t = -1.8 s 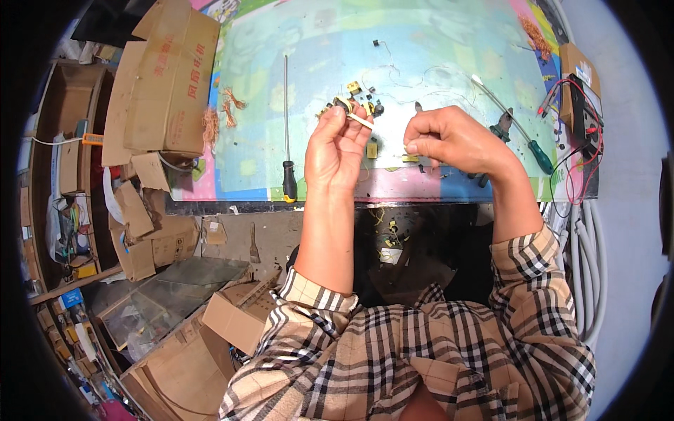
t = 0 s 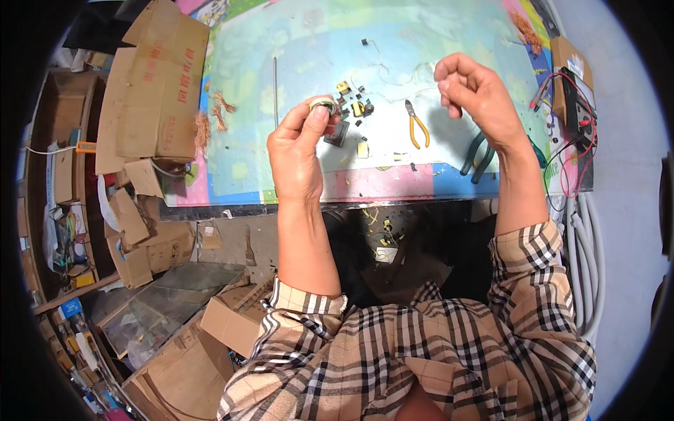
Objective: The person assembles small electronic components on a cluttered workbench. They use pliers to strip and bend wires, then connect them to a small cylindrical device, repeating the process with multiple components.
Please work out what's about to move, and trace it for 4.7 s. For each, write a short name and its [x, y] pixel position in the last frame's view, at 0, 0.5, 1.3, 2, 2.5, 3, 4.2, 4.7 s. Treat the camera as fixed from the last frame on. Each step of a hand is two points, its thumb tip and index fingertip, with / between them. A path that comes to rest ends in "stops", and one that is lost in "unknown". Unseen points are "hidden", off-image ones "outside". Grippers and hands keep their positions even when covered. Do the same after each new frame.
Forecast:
small yellow-taped transformer bobbin: [324, 106] [326, 106] [371, 117] [325, 113] [344, 112] [330, 112] [377, 122] [377, 119]
strip of pale yellow tape: [434, 69] [365, 259] hidden hidden hidden hidden hidden hidden
thin copper wire strand: hidden hidden hidden [377, 101] [419, 78] [424, 75] hidden hidden
left hand: [328, 110]/[329, 99] [320, 109]/[330, 102] [370, 120]/[371, 111] [328, 113]/[328, 104] [338, 113]/[336, 100] [326, 117]/[323, 102] [375, 127]/[367, 98] [374, 125]/[367, 95]
right hand: [437, 84]/[431, 84] [378, 250]/[376, 252] [385, 110]/[380, 107] [400, 100]/[398, 101] [476, 54]/[467, 52] [507, 47]/[498, 43] [396, 106]/[392, 105] [395, 110]/[392, 109]

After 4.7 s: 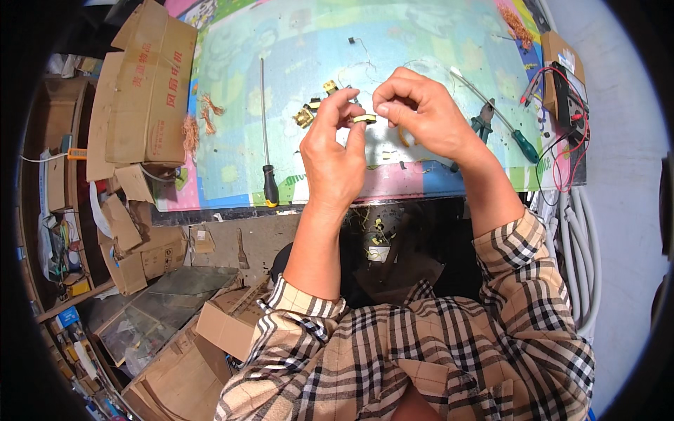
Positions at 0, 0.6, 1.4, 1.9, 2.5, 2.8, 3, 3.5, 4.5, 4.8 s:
small yellow-taped transformer bobbin: [363, 119] [361, 122] [347, 114] [352, 116] [354, 118] [355, 122] [357, 121] [350, 119] [352, 123] [353, 126]
left hand: [361, 126]/[353, 95] [358, 126]/[350, 89] [338, 117]/[338, 107] [343, 119]/[345, 112] [344, 120]/[346, 117] [346, 121]/[349, 119] [347, 119]/[349, 119] [342, 119]/[344, 116] [343, 120]/[345, 120] [343, 123]/[343, 122]
right hand: [382, 110]/[379, 109] [382, 109]/[379, 104] [372, 117]/[369, 110] [372, 112]/[368, 104] [374, 117]/[373, 112] [373, 123]/[372, 115] [373, 122]/[374, 116] [370, 116]/[369, 111] [370, 119]/[367, 113] [371, 122]/[368, 117]

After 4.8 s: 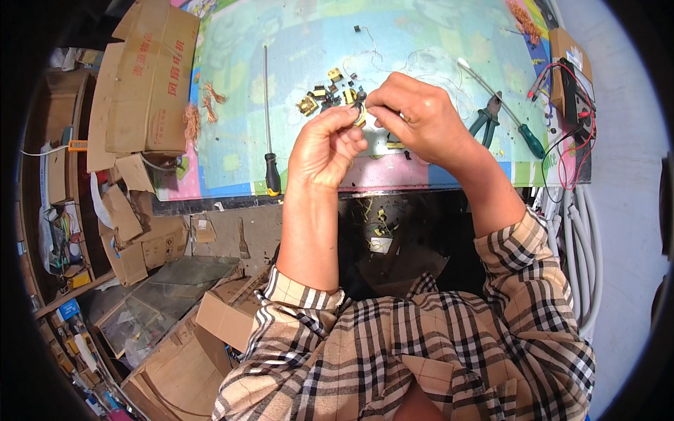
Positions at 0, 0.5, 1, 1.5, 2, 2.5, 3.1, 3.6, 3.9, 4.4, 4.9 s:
left hand: [349, 110]/[349, 109] [345, 105]/[349, 106] [348, 106]/[351, 104] [347, 104]/[349, 100] [353, 108]/[353, 105] [356, 108]/[355, 107] [344, 104]/[351, 104] [346, 104]/[357, 106] [345, 102]/[358, 107] [345, 96]/[349, 99] [365, 104]/[362, 97]
right hand: [378, 110]/[375, 104] [372, 108]/[369, 103] [374, 110]/[372, 104] [372, 107]/[373, 100] [378, 116]/[376, 108] [379, 113]/[380, 105] [374, 105]/[369, 97] [374, 103]/[371, 98] [373, 103]/[371, 99] [369, 111]/[371, 112] [401, 86]/[395, 90]

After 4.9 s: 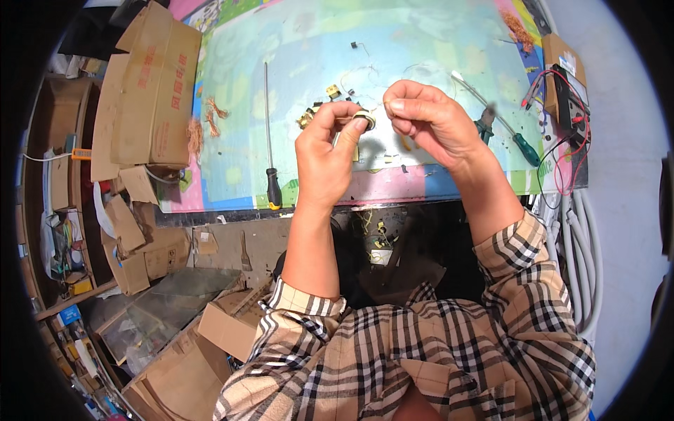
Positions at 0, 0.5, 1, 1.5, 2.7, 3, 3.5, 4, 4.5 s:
small yellow-taped transformer bobbin: [363, 120] [366, 120] [359, 120] [363, 123] [369, 139] [361, 129] [339, 125] [327, 114] [329, 116]
yellow-handled cutting pliers: [406, 138] [406, 138] [406, 138] [406, 138] [406, 138] [406, 138] [406, 138] [406, 138] [396, 128]
left hand: [362, 121]/[358, 113] [366, 121]/[360, 111] [358, 125]/[353, 113] [360, 129]/[357, 117] [369, 138]/[371, 128] [360, 133]/[361, 123] [337, 124]/[337, 116] [324, 110]/[323, 107] [328, 112]/[327, 111]
right hand: [394, 103]/[389, 107] [398, 103]/[396, 108] [395, 106]/[396, 103] [383, 118]/[380, 112] [386, 136]/[384, 133] [385, 138]/[384, 135] [458, 69]/[452, 69] [461, 144]/[464, 148] [413, 119]/[417, 110]

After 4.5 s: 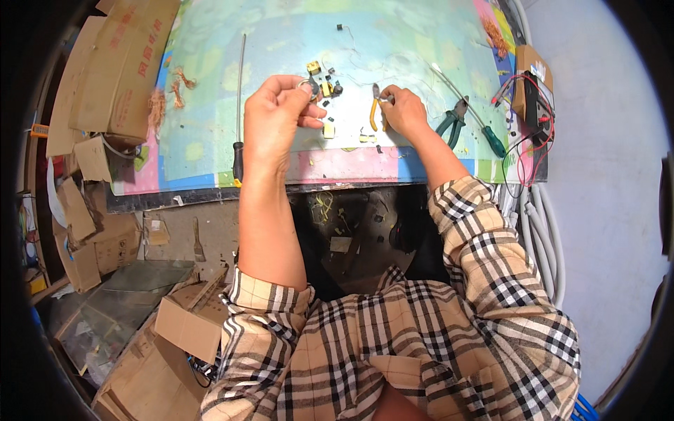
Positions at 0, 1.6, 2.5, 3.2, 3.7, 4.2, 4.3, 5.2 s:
small yellow-taped transformer bobbin: [309, 89] [318, 88] [323, 97] [321, 107] [321, 110] [321, 111] [321, 111] [317, 117]
yellow-handled cutting pliers: [378, 106] [380, 79] [378, 86] [377, 100] [377, 103] [377, 106] [378, 107] [374, 112]
left hand: [308, 84]/[306, 85] [323, 93]/[319, 81] [321, 102]/[317, 80] [319, 110]/[315, 90] [319, 112]/[315, 93] [322, 115]/[322, 100] [323, 115]/[320, 100] [319, 123]/[318, 108]
right hand: [382, 106]/[385, 97] [363, 101]/[371, 101] [379, 106]/[365, 88] [374, 118]/[371, 112] [370, 124]/[368, 118] [365, 127]/[362, 117] [363, 128]/[361, 119] [370, 131]/[368, 128]

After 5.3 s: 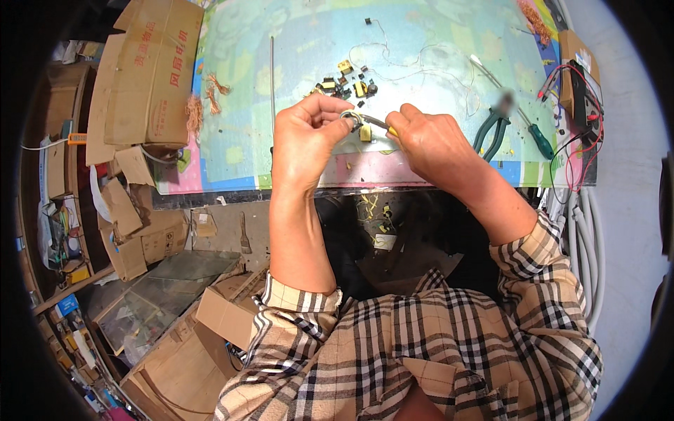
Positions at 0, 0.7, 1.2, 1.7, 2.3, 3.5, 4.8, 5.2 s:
small yellow-taped transformer bobbin: [351, 120] [352, 118] [350, 113] [352, 113] [350, 114] [374, 125] stops
yellow-handled cutting pliers: [389, 128] [389, 126] [387, 127] [391, 123] [389, 122] [398, 120] [411, 110] [407, 115]
left hand: [352, 125]/[350, 109] [352, 123]/[352, 109] [349, 117]/[347, 101] [353, 117]/[351, 101] [350, 118]/[349, 105] [374, 125]/[375, 113] stops
right hand: [404, 134]/[405, 129] [410, 132]/[407, 127] [385, 143]/[391, 136] [391, 134]/[398, 126] [399, 127]/[407, 125] [395, 123]/[397, 117] [394, 123]/[391, 116] [392, 128]/[393, 122]

